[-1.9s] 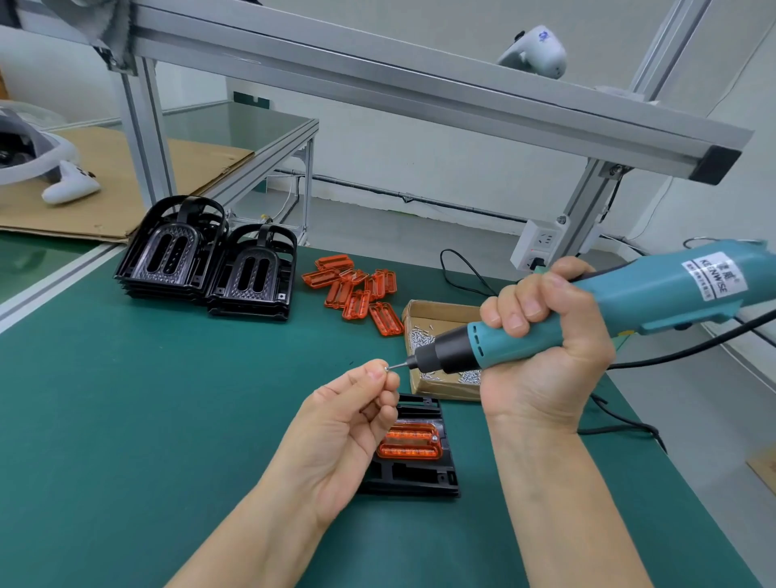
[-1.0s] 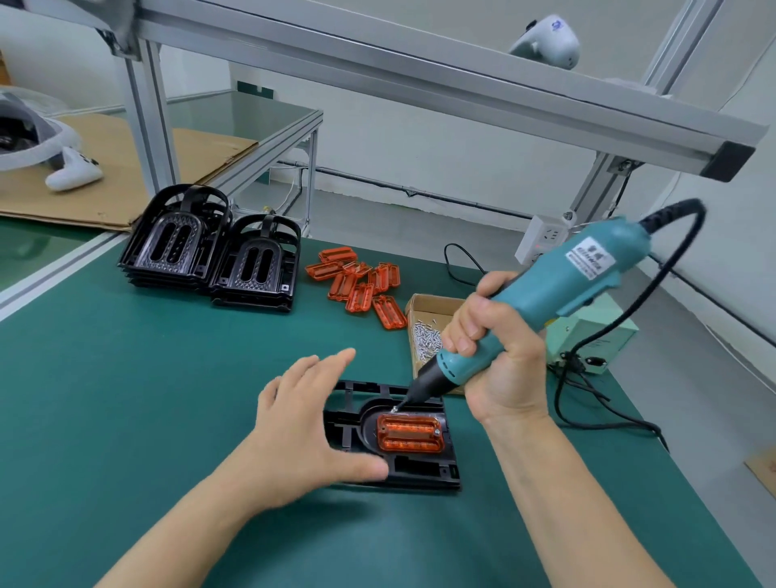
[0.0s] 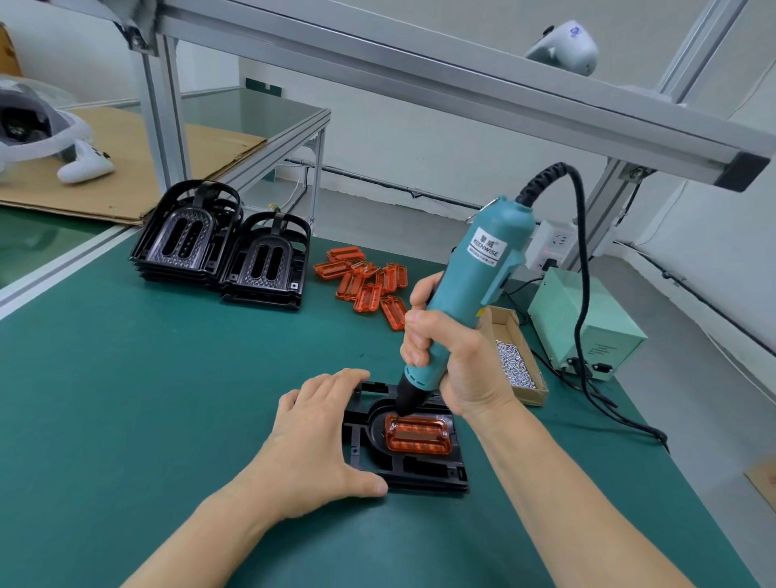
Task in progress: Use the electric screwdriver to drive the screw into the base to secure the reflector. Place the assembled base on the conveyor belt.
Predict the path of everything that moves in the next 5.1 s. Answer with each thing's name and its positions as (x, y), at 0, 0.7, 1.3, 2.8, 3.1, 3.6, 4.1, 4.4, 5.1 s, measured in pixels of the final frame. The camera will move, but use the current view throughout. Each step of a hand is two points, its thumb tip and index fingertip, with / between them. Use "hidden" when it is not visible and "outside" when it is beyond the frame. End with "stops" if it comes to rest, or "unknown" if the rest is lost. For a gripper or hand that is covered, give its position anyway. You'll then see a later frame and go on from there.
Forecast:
teal electric screwdriver: (463, 297) (451, 299) (436, 295) (597, 448) (586, 441) (584, 437) (587, 431) stops
black base with orange reflector fitted: (386, 438) (387, 438) (387, 437) (395, 434) (396, 425) (397, 421) (396, 422) (394, 421) (374, 429)
left hand: (393, 479)/(373, 362) (391, 486)/(374, 365) (388, 487)/(371, 367) (390, 485)/(368, 364) (397, 472)/(372, 359) (396, 467)/(372, 358) (391, 472)/(369, 348) (386, 475)/(363, 343) (353, 494)/(345, 350)
right hand: (402, 320)/(413, 306) (388, 322)/(398, 304) (377, 328)/(390, 311) (559, 404)/(583, 425) (554, 400)/(586, 410) (546, 399)/(588, 396) (415, 482)/(426, 351) (415, 477)/(422, 348) (401, 501)/(405, 360)

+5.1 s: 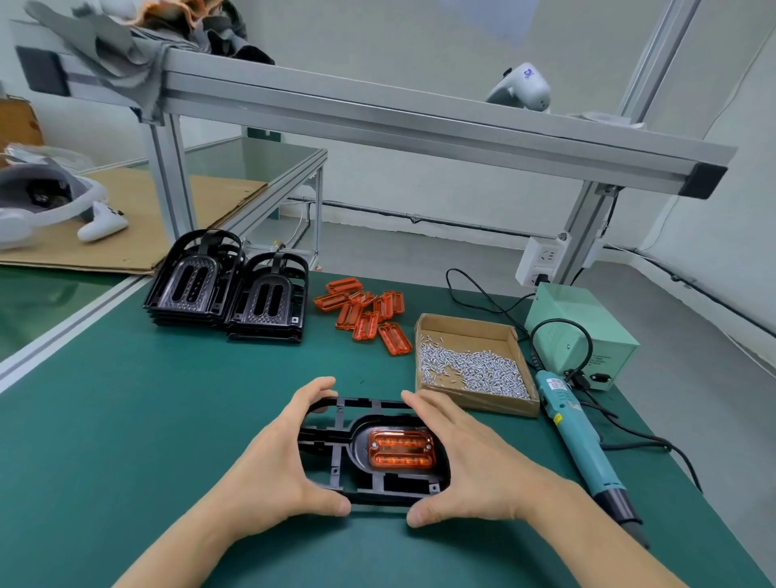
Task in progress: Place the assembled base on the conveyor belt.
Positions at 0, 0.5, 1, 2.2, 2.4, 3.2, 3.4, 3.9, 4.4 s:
black base with orange reflector fitted: (367, 451) (304, 439) (151, 379) outside outside outside outside outside outside
left hand: (354, 518)/(340, 378) (276, 497)/(259, 364) (113, 394)/(131, 375) outside outside outside outside outside (79, 324)/(41, 292)
right hand: (402, 523)/(400, 383) (324, 505)/(337, 371) (114, 413)/(205, 318) outside outside outside outside outside (116, 321)/(138, 279)

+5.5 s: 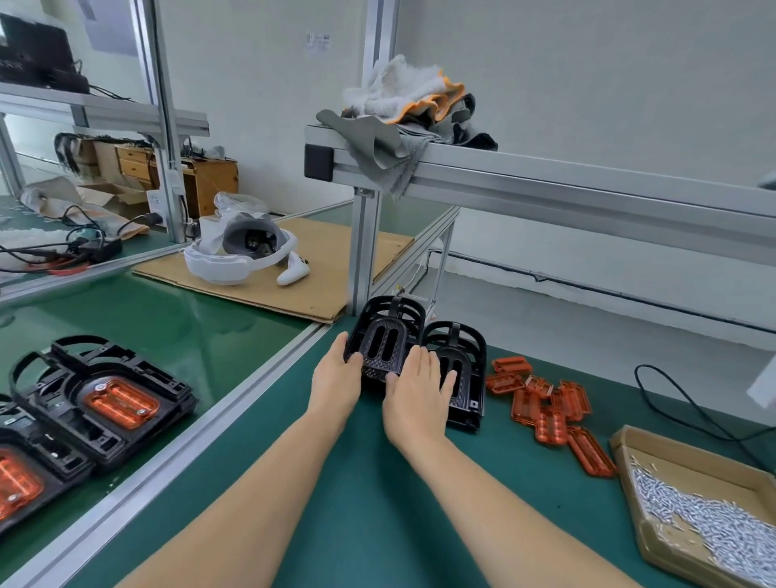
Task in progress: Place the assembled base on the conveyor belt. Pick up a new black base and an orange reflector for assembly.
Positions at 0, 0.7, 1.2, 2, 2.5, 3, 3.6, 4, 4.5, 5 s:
black plastic base: (386, 339) (484, 382) (601, 457) outside outside outside outside outside outside outside
orange reflector: (590, 452) (590, 452) (590, 452) (590, 452) (590, 452) (583, 445) (674, 556) outside outside outside
left hand: (356, 353)/(344, 330) (436, 414)/(425, 381) (548, 519)/(543, 470) (539, 553)/(542, 510) (525, 532)/(529, 485) (524, 537)/(533, 490) (608, 534)/(630, 498) (609, 550)/(630, 533) (552, 539)/(599, 519) (544, 555)/(582, 529)
right hand: (397, 368)/(421, 339) (521, 409)/(523, 373) (626, 473)/(618, 436) outside (601, 458)/(603, 433) (581, 452)/(599, 444) outside/(676, 497) outside/(713, 539) outside outside

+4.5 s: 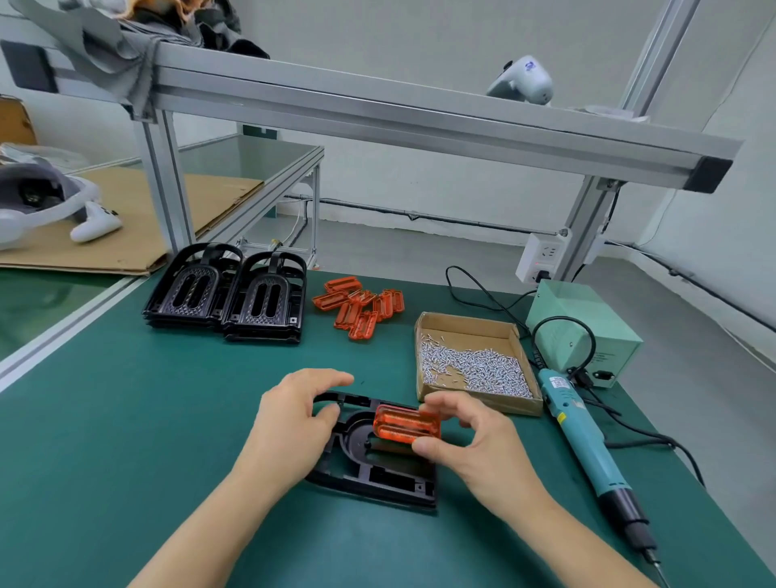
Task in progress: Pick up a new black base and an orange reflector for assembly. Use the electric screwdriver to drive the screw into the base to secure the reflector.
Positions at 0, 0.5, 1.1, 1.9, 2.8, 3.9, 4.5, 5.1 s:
teal electric screwdriver: (589, 449) (589, 449) (589, 449) (595, 449) (600, 416) (629, 352) (633, 335) (630, 336)
orange reflector: (406, 424) (399, 447) (399, 451) (408, 447) (422, 448) stops
small silver screw: hidden hidden hidden hidden hidden (437, 349) (426, 395) (425, 396)
left hand: (331, 402)/(359, 375) (329, 416)/(359, 389) (380, 428)/(391, 404) (399, 410)/(403, 393) (446, 368)/(448, 372) (430, 354)/(442, 349) (421, 399)/(432, 389) (427, 403)/(435, 393)
right hand: (412, 451)/(419, 406) (398, 464)/(402, 426) (404, 458)/(406, 425) (549, 425)/(588, 390) (556, 412)/(549, 396) (575, 328)/(596, 322) (593, 307)/(615, 311) (587, 306)/(608, 311)

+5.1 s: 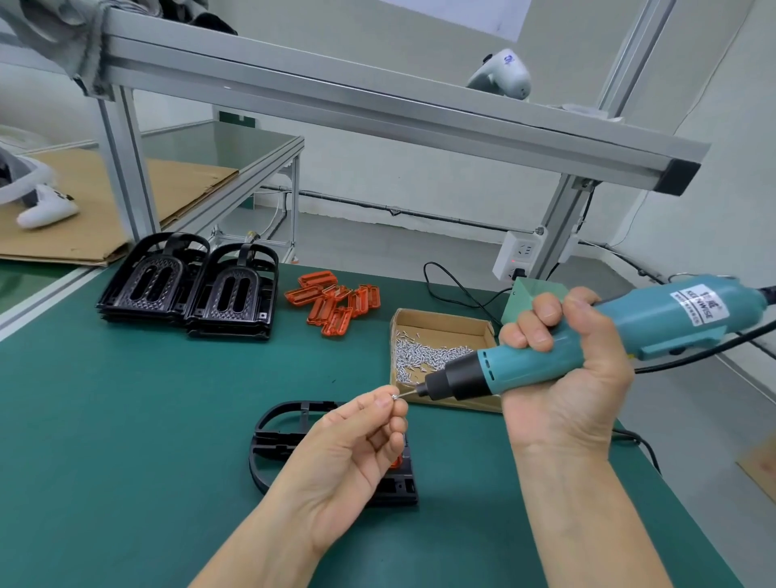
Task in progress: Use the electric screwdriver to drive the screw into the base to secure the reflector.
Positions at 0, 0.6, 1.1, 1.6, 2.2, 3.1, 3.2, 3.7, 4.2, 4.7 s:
teal electric screwdriver: (600, 337) (603, 342) (583, 341) (507, 331) (461, 327) (439, 327) (434, 326) (437, 328) (496, 292) (595, 341)
orange reflector: (396, 461) (396, 461) (396, 461) (377, 451) stops
small silver screw: (394, 396) (395, 398) (389, 400) (396, 437) (389, 445) (389, 447) (390, 446) (388, 450) hidden hidden
left hand: (396, 403)/(405, 393) (394, 405)/(404, 396) (383, 398)/(394, 380) (393, 502)/(405, 438) (381, 527)/(398, 481) (386, 492)/(404, 445) (386, 492)/(403, 443) (387, 493)/(404, 443) (387, 495)/(404, 446) (405, 373)/(412, 374)
right hand: (558, 305)/(579, 310) (552, 314)/(572, 316) (544, 315)/(560, 314) (466, 327)/(483, 317) (422, 334)/(436, 326) (400, 338)/(411, 335) (396, 343)/(404, 341) (397, 349)/(400, 337) (449, 298)/(462, 283) (548, 306)/(564, 315)

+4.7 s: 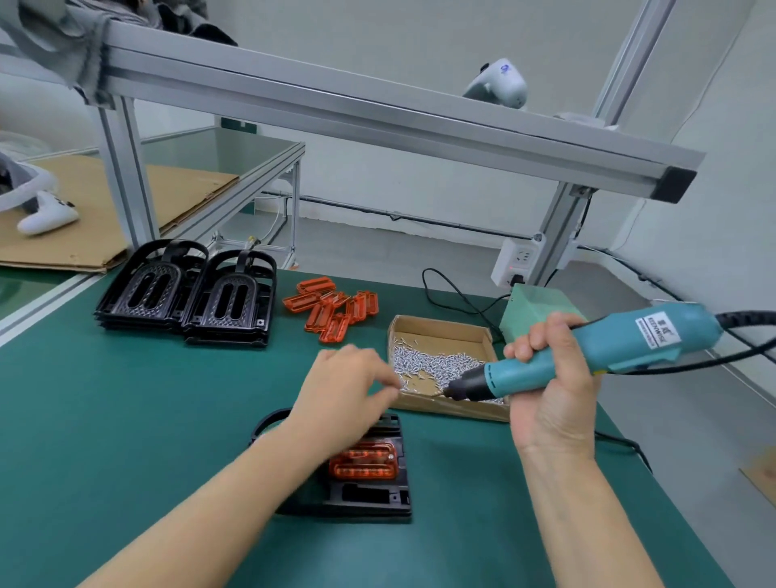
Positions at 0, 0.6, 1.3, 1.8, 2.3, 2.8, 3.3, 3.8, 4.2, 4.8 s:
teal electric screwdriver: (588, 350) (594, 352) (598, 356) (591, 360) (592, 359) (583, 343) (565, 334) (559, 335) (554, 337) (544, 342)
small silver screw: hidden hidden hidden hidden hidden (375, 385) (368, 388) (366, 394) (365, 396) (362, 401)
left hand: (402, 381)/(409, 382) (402, 367)/(402, 365) (417, 364)/(417, 371) (413, 357)/(417, 365) (420, 359)/(429, 362) (377, 389)/(380, 381) (371, 396)/(375, 395) (371, 399)/(374, 400) (369, 399)/(375, 403) (362, 405)/(368, 403)
right hand: (543, 314)/(559, 324) (545, 317)/(560, 328) (547, 323)/(565, 333) (537, 325)/(556, 336) (544, 323)/(561, 333) (549, 301)/(563, 314) (533, 291)/(546, 308) (522, 293)/(536, 308) (519, 295)/(532, 311) (498, 307)/(512, 322)

